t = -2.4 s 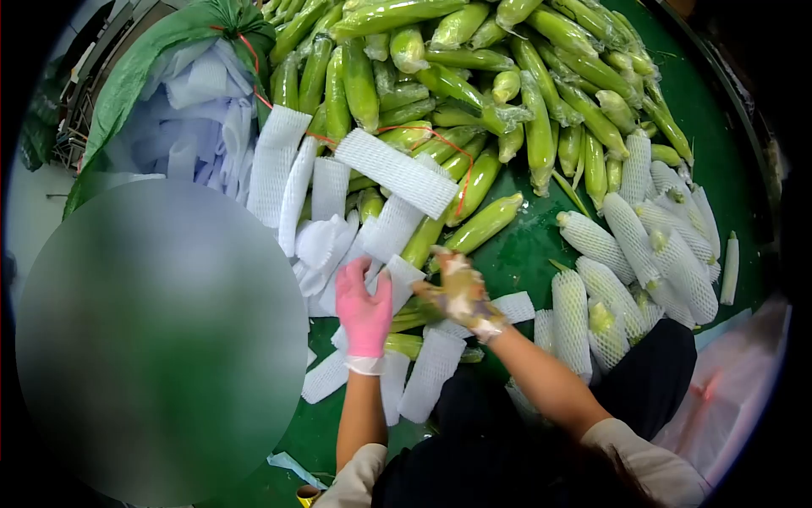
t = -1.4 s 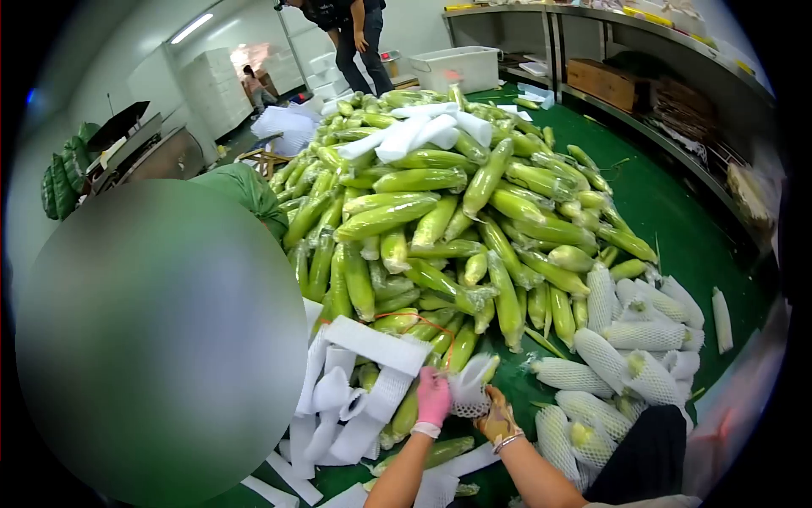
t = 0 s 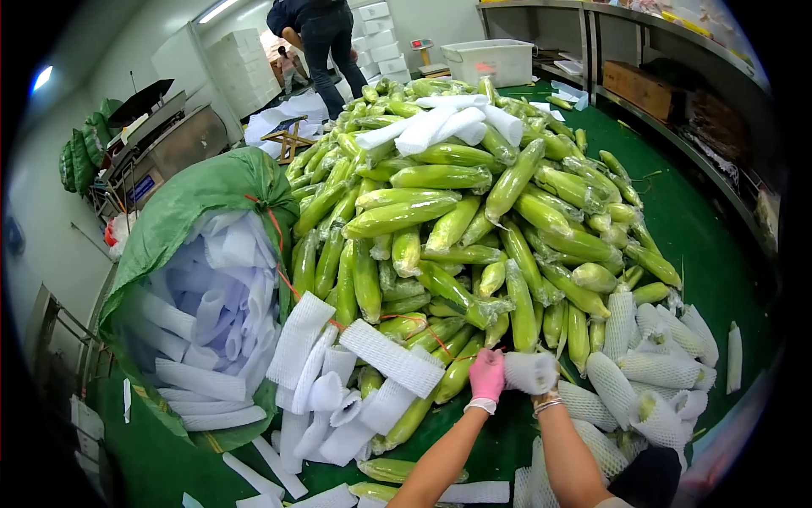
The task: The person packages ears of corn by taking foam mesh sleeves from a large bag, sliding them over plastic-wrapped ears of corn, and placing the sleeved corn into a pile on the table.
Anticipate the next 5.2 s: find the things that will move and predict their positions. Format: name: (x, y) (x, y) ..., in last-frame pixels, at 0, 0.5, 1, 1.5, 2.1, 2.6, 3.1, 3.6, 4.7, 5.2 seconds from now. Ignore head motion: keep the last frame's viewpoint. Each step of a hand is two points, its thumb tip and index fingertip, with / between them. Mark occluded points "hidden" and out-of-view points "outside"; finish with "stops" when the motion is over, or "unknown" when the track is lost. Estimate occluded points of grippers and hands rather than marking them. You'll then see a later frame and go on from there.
white foam mesh sleeve: (529, 372) (586, 387) (540, 417) stops
plastic-wrapped ear of corn: (533, 372) (586, 386) (536, 419) stops
white foam mesh sleeve: (476, 491) (476, 491) (447, 506) (447, 505) (406, 485) (415, 486) (466, 497) (392, 497) hidden hidden
white foam mesh sleeve: (387, 405) (387, 405) (387, 405) (387, 405) (387, 405) (387, 405) (387, 405) (387, 405) (387, 405) (367, 502)
left hand: (500, 350)/(497, 359) (545, 383)/(538, 386) (471, 481)/(462, 468) outside/(432, 503) (403, 444)/(410, 436) (395, 463)/(389, 467) (434, 487)/(436, 486) (405, 453)/(413, 453) (355, 479)/(355, 478) (371, 471)/(374, 460)
right hand: (542, 347)/(534, 347) (572, 393)/(559, 380) (466, 483)/(485, 466) outside/(479, 499) (429, 440)/(427, 433) (438, 453)/(433, 456) (450, 491)/(448, 485) (399, 438)/(405, 443) (407, 458)/(400, 444) (364, 465)/(367, 456)

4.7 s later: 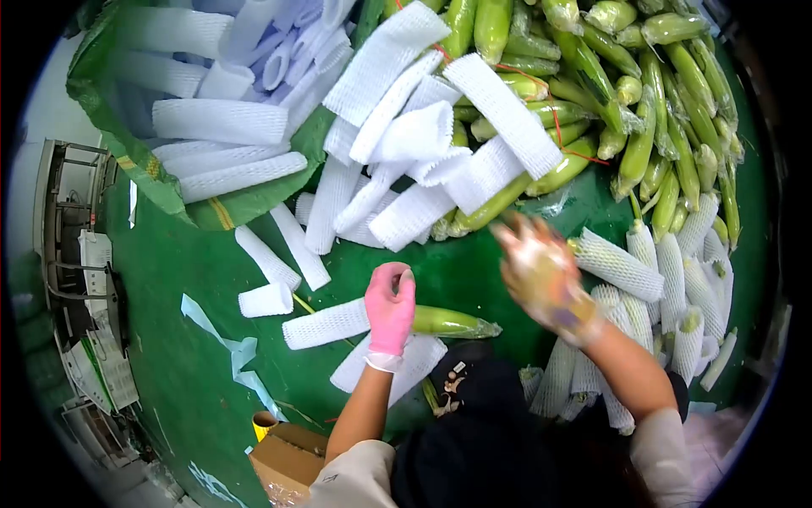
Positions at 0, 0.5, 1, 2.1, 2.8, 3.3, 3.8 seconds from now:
white foam mesh sleeve: (485, 175) (422, 312) (450, 342) (461, 291) (593, 273) (596, 287) (596, 287)
plastic-wrapped ear of corn: (444, 323) (444, 323) (444, 323) (461, 300) (591, 276) (593, 288) (593, 288)
long white foam mesh sleeve: (502, 114) (502, 114) (502, 114) (502, 114) (502, 114) (520, 292) (518, 190)
left hand: (412, 275)/(411, 272) (437, 265)/(440, 250) (447, 357)/(441, 335) (448, 245)/(449, 256) (398, 201)/(390, 183) (521, 225)/(518, 200) (491, 172)/(482, 161)
right hand: (510, 260)/(503, 235) (444, 257)/(448, 243) (467, 321)/(465, 312) (487, 249)/(478, 252) (530, 251)/(531, 228) (506, 218)/(508, 210) (535, 204)/(520, 199)

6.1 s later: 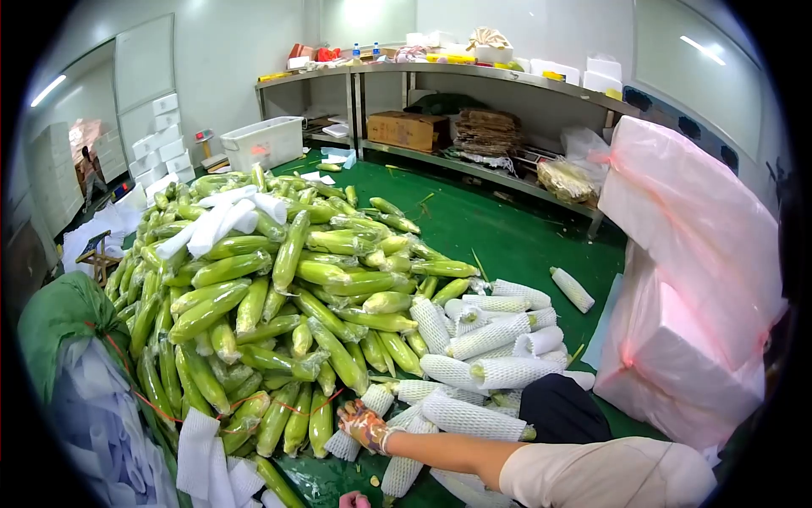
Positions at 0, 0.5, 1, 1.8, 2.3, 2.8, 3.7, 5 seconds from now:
white foam mesh sleeve: (359, 422) (435, 411) hidden hidden hidden hidden hidden hidden
white foam mesh sleeve: hidden hidden hidden outside (376, 490) (305, 464) (287, 488) outside
plastic-wrapped ear of corn: (277, 483) (277, 483) (277, 483) (277, 483) (277, 483) (277, 483) (263, 487) outside
left hand: (361, 491)/(360, 489) (311, 312)/(304, 287) unknown
right hand: (373, 420)/(359, 411) (438, 418)/(422, 392) unknown

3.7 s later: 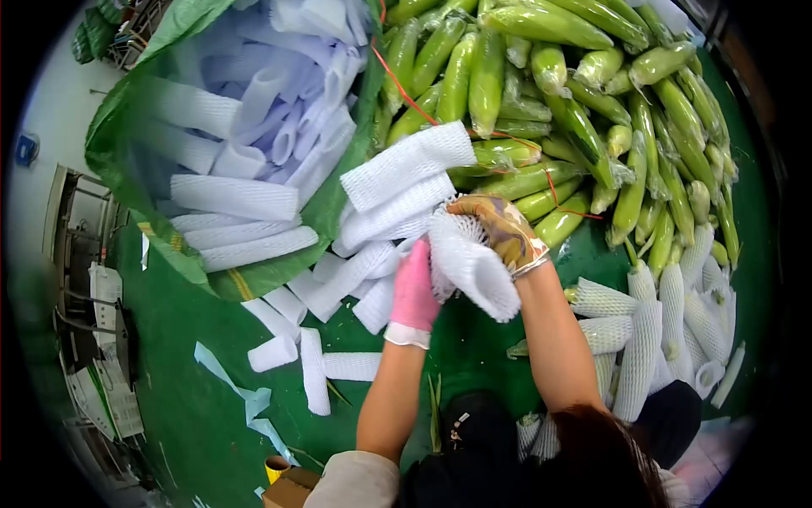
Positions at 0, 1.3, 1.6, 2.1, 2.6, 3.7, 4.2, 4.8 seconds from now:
white foam mesh sleeve: (472, 264) (517, 416) (517, 416) (517, 416) (517, 416) (517, 416) (517, 416) hidden
plastic-wrapped ear of corn: (454, 248) (517, 416) (517, 416) (517, 416) (517, 416) (517, 416) (517, 416) hidden
white foam mesh sleeve: hidden (506, 306) (582, 297) (551, 262) (532, 273) (496, 285) (520, 377) (520, 377)
plastic-wrapped ear of corn: (561, 221) (561, 221) (561, 221) (561, 221) (555, 239) (497, 283) (520, 377) (520, 377)
wide white foam mesh sleeve: (407, 165) (407, 165) (407, 165) (407, 165) (407, 165) (407, 165) (407, 165) (532, 285)
left hand: (457, 277)/(438, 240) (437, 296)/(444, 291) (550, 245)/(550, 239) (549, 244)/(537, 249) (519, 241)/(513, 247) (476, 278)/(474, 277) (431, 218)/(412, 192) (525, 229)/(525, 222)
right hand: (465, 221)/(452, 214) (541, 261)/(543, 250) (565, 246)/(563, 242) (574, 240)/(571, 242) (554, 247)/(549, 246) (504, 274)/(505, 268) (508, 251)/(521, 223) (540, 231)/(532, 227)

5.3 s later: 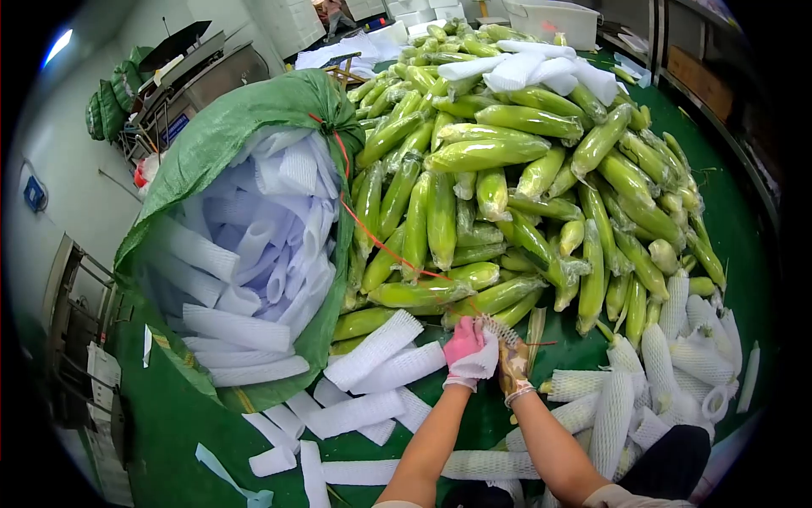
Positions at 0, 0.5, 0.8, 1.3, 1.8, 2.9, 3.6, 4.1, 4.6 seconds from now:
wide white foam mesh sleeve: (483, 352) (539, 444) (513, 391) (487, 468) (443, 436) hidden hidden hidden hidden
plastic-wrapped ear of corn: (514, 311) (514, 311) (514, 311) (514, 311) (514, 311) (514, 311) (513, 342) (512, 367) (470, 375)
plastic-wrapped ear of corn: (492, 300) (508, 385) (483, 429) (489, 465) (448, 423) hidden hidden hidden hidden
white foam mesh sleeve: (373, 349) (373, 349) (373, 349) (373, 349) (373, 349) (523, 381) (549, 337) (491, 429) (467, 377)
left hand: (485, 327)/(475, 324) (522, 398)/(529, 398) (476, 385)/(485, 385) (456, 444)/(459, 454) (490, 453)/(492, 438) (511, 355)/(515, 339) (511, 348)/(512, 339) (503, 407)/(508, 407) (446, 367)/(455, 367)
right hand: (508, 336)/(499, 327) (539, 390)/(541, 387) (510, 361)/(492, 366) (493, 439)/(494, 441) (469, 471)/(487, 429) (511, 352)/(509, 346) (553, 348)/(544, 343) (518, 395)/(523, 390) (481, 354)/(490, 358)

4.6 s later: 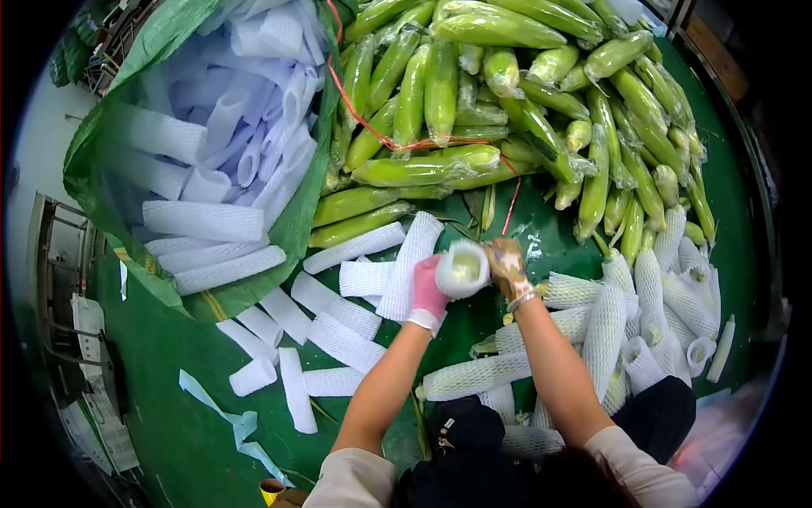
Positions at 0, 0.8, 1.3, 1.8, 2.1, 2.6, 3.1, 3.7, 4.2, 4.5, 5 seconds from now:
plastic-wrapped ear of corn: (464, 268) (444, 267) stops
white foam mesh sleeve: (463, 269) (444, 264) stops
white foam mesh sleeve: (410, 264) (398, 275) (477, 221) (428, 216) (433, 356) (467, 319) (504, 389) stops
plastic-wrapped ear of corn: (406, 171) (406, 171) (406, 171) (406, 171) (449, 299) (464, 324) (504, 389) stops
white foam mesh sleeve: (367, 278) (367, 278) (367, 278) (367, 278) (367, 278) (367, 278) (376, 273) (384, 244) (367, 217) (396, 265) (447, 267)
plastic-wrapped ear of corn: (354, 204) (354, 204) (354, 204) (354, 204) (354, 204) (354, 204) (354, 204) (354, 204) (354, 204) (388, 235) (443, 285)
left hand: (439, 256)/(449, 257) (376, 234)/(372, 231) (436, 174)/(443, 170) (421, 175)/(441, 168) (429, 278)/(458, 264) (447, 295)/(452, 288) (347, 276)/(327, 270) (365, 217)/(366, 201) (342, 217)/(337, 217) (368, 229)/(373, 225) (424, 292)/(407, 276)
right hand: (476, 246)/(485, 251) (410, 245)/(426, 223) (451, 169)/(453, 161) (444, 179)/(450, 173) (436, 273)/(441, 268) (457, 281)/(458, 278) (407, 300)/(399, 269) (371, 207)/(366, 201) (355, 169)/(361, 174) (378, 227)/(386, 224) (427, 243)/(419, 241)

